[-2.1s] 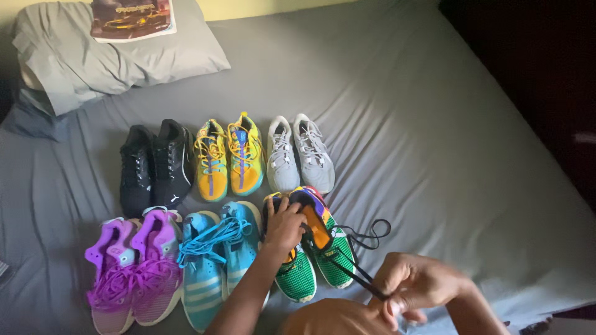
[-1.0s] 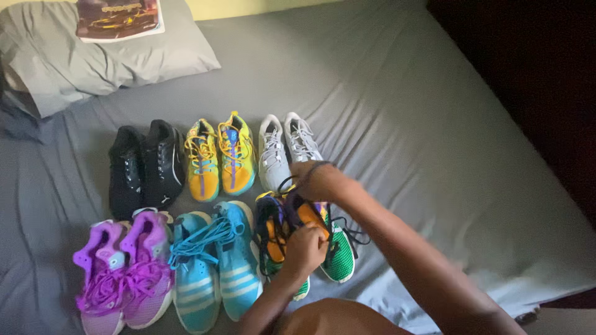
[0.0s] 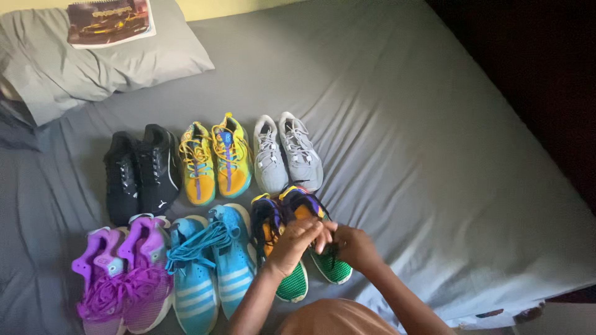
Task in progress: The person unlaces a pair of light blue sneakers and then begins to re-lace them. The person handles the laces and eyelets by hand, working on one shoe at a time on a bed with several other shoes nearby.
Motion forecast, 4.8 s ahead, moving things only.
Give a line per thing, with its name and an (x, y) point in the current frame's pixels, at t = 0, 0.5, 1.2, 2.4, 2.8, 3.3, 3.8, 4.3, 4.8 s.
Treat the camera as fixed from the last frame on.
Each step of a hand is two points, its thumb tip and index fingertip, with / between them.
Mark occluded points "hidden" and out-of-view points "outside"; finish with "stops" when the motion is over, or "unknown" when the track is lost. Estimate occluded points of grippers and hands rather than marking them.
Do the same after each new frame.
green sneaker with orange tongue: (319, 237) (325, 245) (325, 248) (316, 232) (321, 235) stops
black shoelace: (331, 244) (329, 229) (328, 243) (331, 232) (333, 234) (329, 237) (330, 236) (325, 234) (308, 220)
left hand: (318, 225)/(331, 235) (330, 212)/(334, 217) (328, 234)/(328, 219) (321, 266)/(331, 219) (324, 266)/(330, 228) (320, 265)/(326, 227) (314, 199)/(317, 216) (334, 191)/(331, 211) (310, 156)/(309, 173)
right hand: (339, 253)/(339, 243) (333, 233)/(334, 221) (322, 209)/(328, 227) (337, 255)/(329, 249) (334, 267)/(334, 263) (271, 123)/(270, 136) (306, 166)/(302, 151) (315, 252)/(322, 239) (325, 253)/(326, 242)

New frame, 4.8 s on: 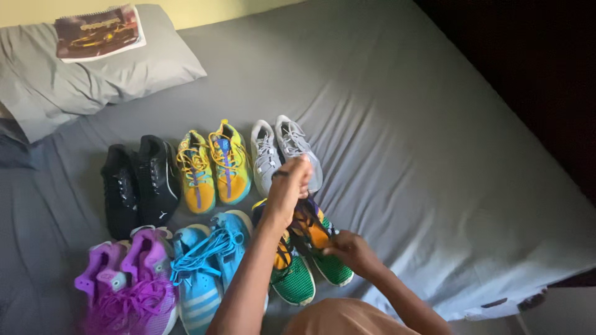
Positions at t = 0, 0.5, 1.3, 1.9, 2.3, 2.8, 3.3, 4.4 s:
green sneaker with orange tongue: (321, 240) (327, 243) (328, 239) (329, 240) (328, 243) (325, 240) (327, 239) (333, 241)
black shoelace: (305, 223) (328, 240) (327, 238) (326, 239) (301, 206) (305, 233) (307, 235) (310, 230)
left hand: (304, 159)/(305, 176) (333, 255)/(333, 244) (337, 251)/(340, 236) (333, 246)/(339, 233) (305, 203)/(303, 192) (312, 253)/(317, 235) (316, 252)/(313, 237) (321, 254)/(316, 231)
right hand: (324, 256)/(325, 245) (345, 246)/(344, 259) (347, 256)/(352, 256) (336, 268)/(337, 266) (314, 218)/(311, 194) (326, 264)/(327, 262) (338, 273)/(346, 276) (321, 256)/(322, 260)

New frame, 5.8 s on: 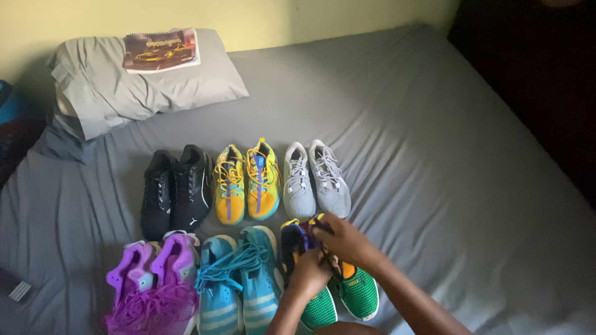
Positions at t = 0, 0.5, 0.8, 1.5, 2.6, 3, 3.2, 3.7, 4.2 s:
black shoelace: (333, 259) (351, 254) stops
light grey shoelace: (297, 177) (297, 177) (297, 170) (292, 126) (291, 164) (296, 171) (295, 168) (293, 161) (294, 170)
left hand: (334, 256)/(330, 258) (301, 224)/(302, 221) (291, 172)/(288, 158) (293, 168)/(292, 165) (276, 137)/(278, 134) (284, 166)/(286, 157) (292, 173)/(289, 166) (252, 147)/(258, 150) (284, 163)/(286, 155)
right hand: (314, 234)/(315, 228) (331, 196)/(330, 187) (305, 162)/(298, 154) (311, 83)/(309, 83) (298, 168)/(301, 158) (299, 168)/(299, 160) (300, 170)/(303, 159) (349, 129)/(345, 137) (305, 164)/(300, 162)

